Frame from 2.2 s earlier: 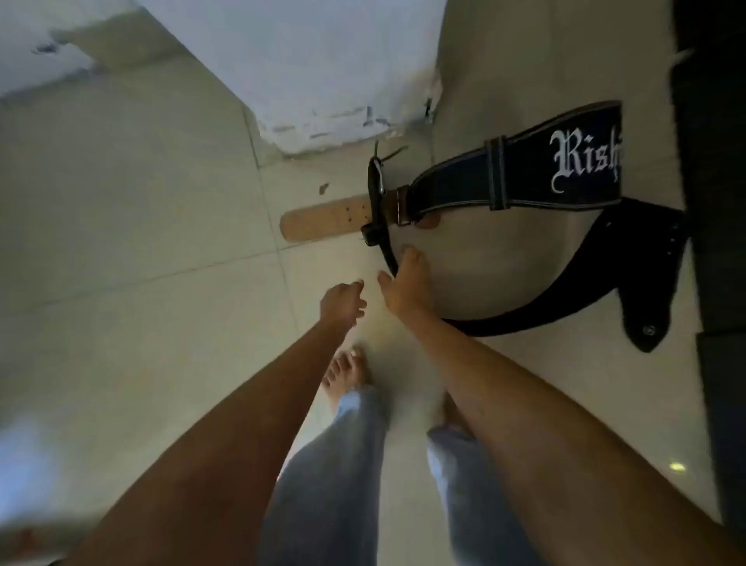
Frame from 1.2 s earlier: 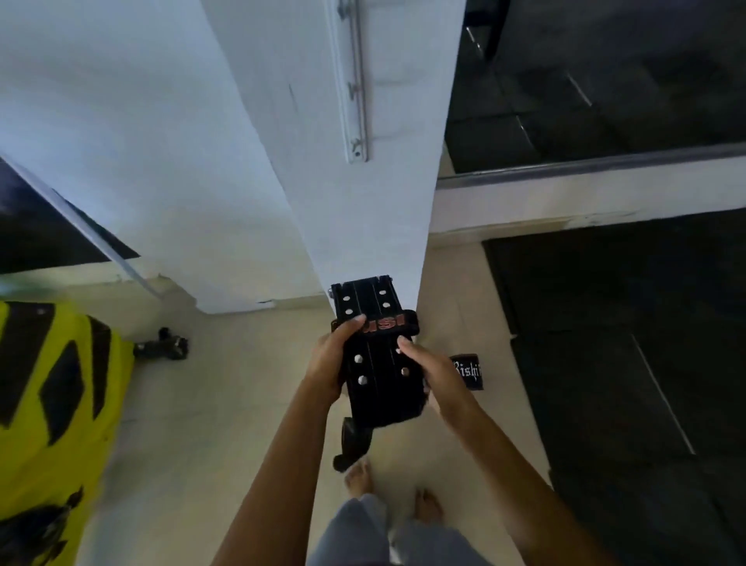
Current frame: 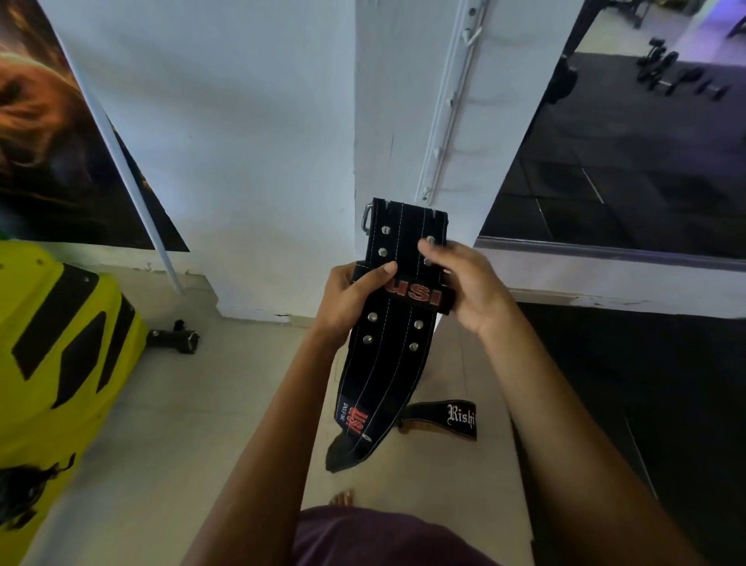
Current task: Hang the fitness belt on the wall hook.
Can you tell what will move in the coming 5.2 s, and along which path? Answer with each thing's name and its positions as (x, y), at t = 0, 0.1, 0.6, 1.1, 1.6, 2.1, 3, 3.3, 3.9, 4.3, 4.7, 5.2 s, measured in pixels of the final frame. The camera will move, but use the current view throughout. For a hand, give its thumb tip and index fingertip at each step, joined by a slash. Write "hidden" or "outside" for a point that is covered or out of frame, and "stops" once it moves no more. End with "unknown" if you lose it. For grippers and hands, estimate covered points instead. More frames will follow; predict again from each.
black USI weightlifting belt: (388, 356) (395, 355) (375, 345) (393, 361) (412, 353) (418, 363) (439, 407) (437, 379) (476, 130) outside outside outside
left hand: (388, 265)/(390, 283) (398, 266)/(397, 284) (372, 256)/(375, 273) (385, 249)/(381, 235) (407, 311)/(407, 294) (417, 351)/(425, 329) (438, 293)/(448, 299) (439, 251)/(445, 258) outside unknown
right hand: (420, 246)/(414, 248) (429, 220)/(420, 226) (388, 341)/(383, 323) (410, 295)/(406, 285) (431, 282)/(429, 276) (441, 295)/(441, 288) (478, 300)/(469, 301) (492, 251)/(480, 256) outside unknown

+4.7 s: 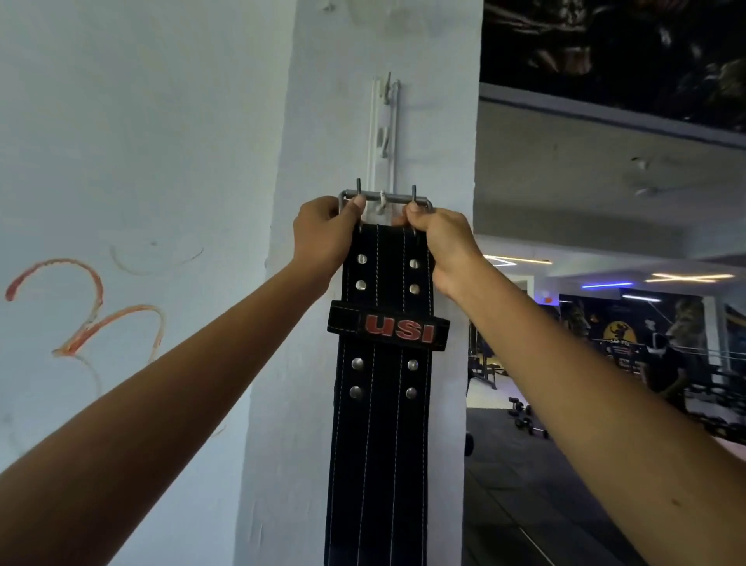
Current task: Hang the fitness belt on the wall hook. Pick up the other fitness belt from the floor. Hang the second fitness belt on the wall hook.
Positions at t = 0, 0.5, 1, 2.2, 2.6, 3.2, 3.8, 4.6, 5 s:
black USI weightlifting belt: (380, 473) outside stops
left hand: (362, 195)/(355, 224) (382, 284)/(371, 277) (467, 539)/(463, 536) outside unknown
right hand: (404, 209)/(392, 221) (437, 284)/(434, 297) (517, 554)/(513, 559) outside outside unknown

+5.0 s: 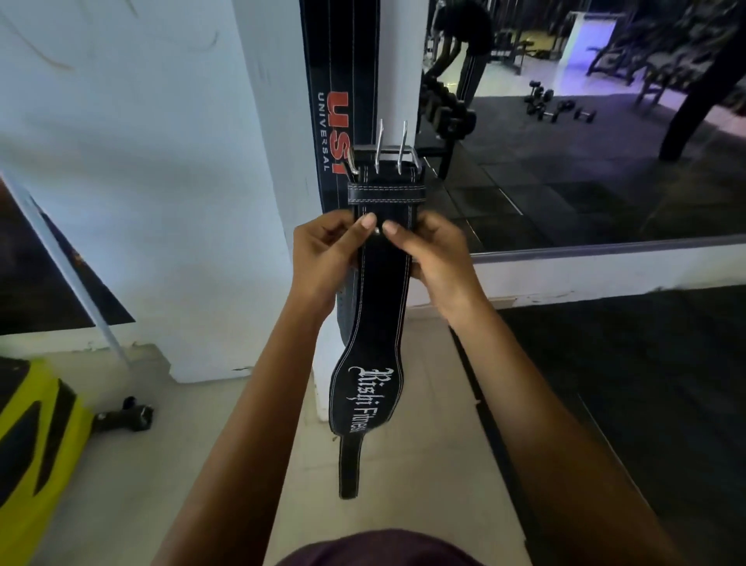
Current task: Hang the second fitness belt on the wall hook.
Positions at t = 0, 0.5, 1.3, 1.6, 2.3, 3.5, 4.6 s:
black and tan Rishi Fitness belt: (369, 368) (355, 374) (392, 365) (388, 386) (387, 380) (372, 170) outside
left hand: (368, 218)/(371, 232) (354, 215)/(356, 236) (385, 314)/(380, 309) (377, 238)/(371, 236) (386, 268)/(370, 278) outside outside
right hand: (387, 229)/(388, 224) (369, 265)/(372, 268) (395, 224)/(394, 218) (394, 246)/(392, 236) (390, 256)/(388, 245) outside outside

